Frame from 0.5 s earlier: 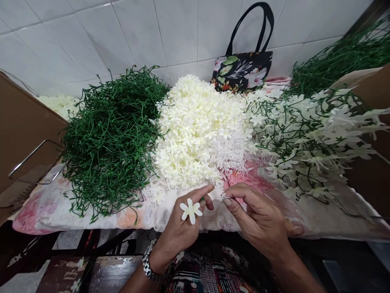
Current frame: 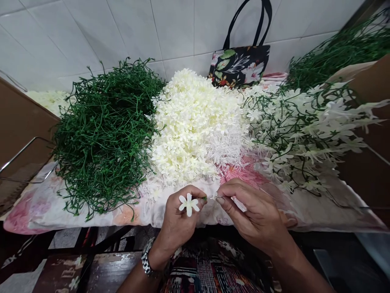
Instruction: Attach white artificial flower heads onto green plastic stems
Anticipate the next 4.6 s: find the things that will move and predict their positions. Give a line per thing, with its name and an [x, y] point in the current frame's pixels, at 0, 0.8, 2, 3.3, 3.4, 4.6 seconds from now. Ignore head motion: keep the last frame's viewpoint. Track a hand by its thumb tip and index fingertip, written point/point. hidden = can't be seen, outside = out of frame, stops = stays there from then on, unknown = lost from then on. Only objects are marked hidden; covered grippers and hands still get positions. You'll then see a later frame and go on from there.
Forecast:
green stem with white flower: [192, 203] [194, 198] [192, 193] [194, 196] [194, 196] [191, 199]
white flower head: [218, 199] [206, 196] [207, 196] [206, 198] stops
right hand: [221, 197]/[218, 203] [215, 194]/[208, 202] [211, 197]/[206, 195] [212, 196]/[208, 203] [211, 196]/[207, 203] [215, 202]/[209, 203]

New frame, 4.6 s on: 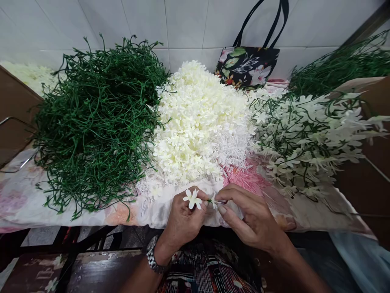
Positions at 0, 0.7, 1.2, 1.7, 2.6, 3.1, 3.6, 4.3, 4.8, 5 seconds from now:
green stem with white flower: [196, 199] [198, 202] [367, 118] hidden hidden hidden hidden hidden hidden hidden
white flower head: hidden hidden hidden hidden hidden hidden hidden [165, 201] [178, 199] [182, 202]
left hand: [204, 201]/[208, 209] [204, 203]/[211, 198] unknown
right hand: [223, 205]/[217, 206] [227, 198]/[224, 206] outside/[371, 124] [241, 179]/[235, 182] [218, 181]/[218, 194] [186, 193]/[187, 202] [182, 192]/[184, 204] [188, 198]/[184, 208] [190, 197]/[184, 205] [192, 199]/[187, 208]

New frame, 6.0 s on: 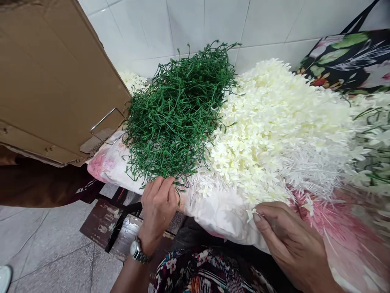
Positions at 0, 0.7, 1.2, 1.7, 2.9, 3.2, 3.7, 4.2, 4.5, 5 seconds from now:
white flower head: [252, 214] [266, 229] [269, 230] [255, 234] [260, 228] [255, 225] [256, 221] [257, 220] [251, 214] [250, 215]
green plastic stem: [177, 189] [229, 217] [245, 240] [243, 227] [249, 231] [246, 228] [239, 237] [246, 226] [241, 224] [240, 224]
left hand: [169, 185]/[175, 182] [220, 224]/[230, 228] [248, 230]/[251, 221] [253, 222]/[251, 221] [251, 221]/[260, 239] [249, 218]/[254, 237] [254, 217]/[250, 231] [252, 218]/[255, 235] [247, 214]/[248, 229] [245, 212]/[245, 227]
right hand: [259, 216]/[256, 219] [269, 224]/[262, 227] [272, 226]/[267, 233] [267, 230]/[256, 230] [267, 226]/[265, 233] [263, 222]/[260, 229] [269, 224]/[265, 216] [268, 223]/[261, 228] [260, 216]/[256, 220] [256, 217]/[253, 218]

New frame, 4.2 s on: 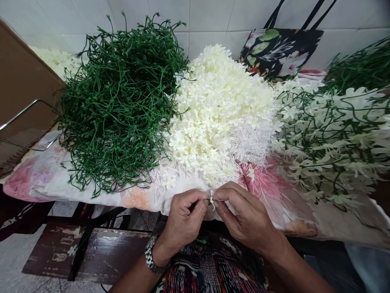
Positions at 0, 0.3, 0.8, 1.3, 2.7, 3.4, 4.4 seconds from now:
white flower head: [211, 200] [207, 196] [206, 197] [209, 200] [177, 216] [171, 220] [149, 201]
green plastic stem: [204, 208] [200, 207] [199, 208] [198, 206] [201, 216] [183, 215] [162, 187]
left hand: [208, 199]/[211, 214] [204, 197]/[206, 210] [202, 195]/[204, 209] [201, 199]/[206, 206] [195, 218]/[189, 220] [194, 207]/[202, 201] [169, 188]/[175, 195]
right hand: [220, 200]/[214, 206] [214, 196]/[210, 201] [211, 197]/[207, 199] [218, 199]/[214, 194] [218, 206]/[209, 208] [199, 215]/[182, 208] [175, 173]/[177, 178]

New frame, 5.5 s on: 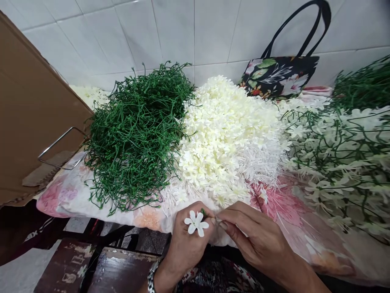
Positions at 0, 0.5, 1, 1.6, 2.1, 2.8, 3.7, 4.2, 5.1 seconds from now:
white flower head: [196, 223] [187, 206] [177, 189] [191, 199] [201, 226] [193, 214] [212, 240] [222, 238] [226, 236]
green plastic stem: [203, 214] [192, 185] [182, 186] [200, 201] [207, 212] [205, 207] [226, 224] stops
white flower head: hidden hidden hidden [215, 200] [222, 207] [226, 215] [238, 223] [233, 218] [229, 214]
left hand: [211, 219]/[214, 230] [180, 195]/[195, 186] [190, 183]/[191, 189] [212, 200]/[209, 202] [219, 211]/[223, 216] [221, 210]/[219, 213] [218, 228]/[233, 236] [221, 223]/[222, 240] [222, 223]/[224, 237]
right hand: [225, 222]/[216, 220] [241, 206]/[237, 211] [243, 205]/[239, 210] [232, 200]/[227, 207] [232, 206]/[227, 214] [226, 222]/[224, 205] [240, 220]/[239, 229] [238, 215]/[236, 225] [233, 213]/[231, 223]

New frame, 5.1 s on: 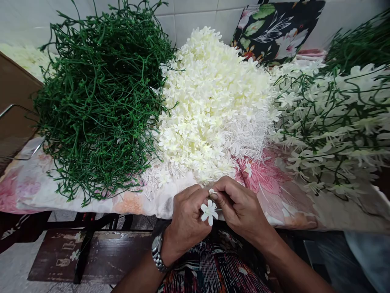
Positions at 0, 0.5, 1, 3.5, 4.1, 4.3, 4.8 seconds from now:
white flower head: [210, 212] [195, 207] [204, 216] outside stops
green plastic stem: [208, 199] [203, 199] [211, 203] outside stops
white flower head: [212, 192] [213, 193] [217, 199] hidden hidden hidden hidden
left hand: [205, 202]/[206, 215] [203, 200]/[196, 215] [205, 204]/[207, 220] [175, 188]/[186, 186] [190, 176]/[199, 182] [185, 177]/[195, 179] [198, 187]/[203, 194]
right hand: [216, 191]/[214, 200] [225, 198]/[222, 189] [226, 199]/[219, 205] [285, 171]/[275, 169] [236, 176]/[223, 171] [257, 142]/[252, 144] [256, 168]/[254, 177]

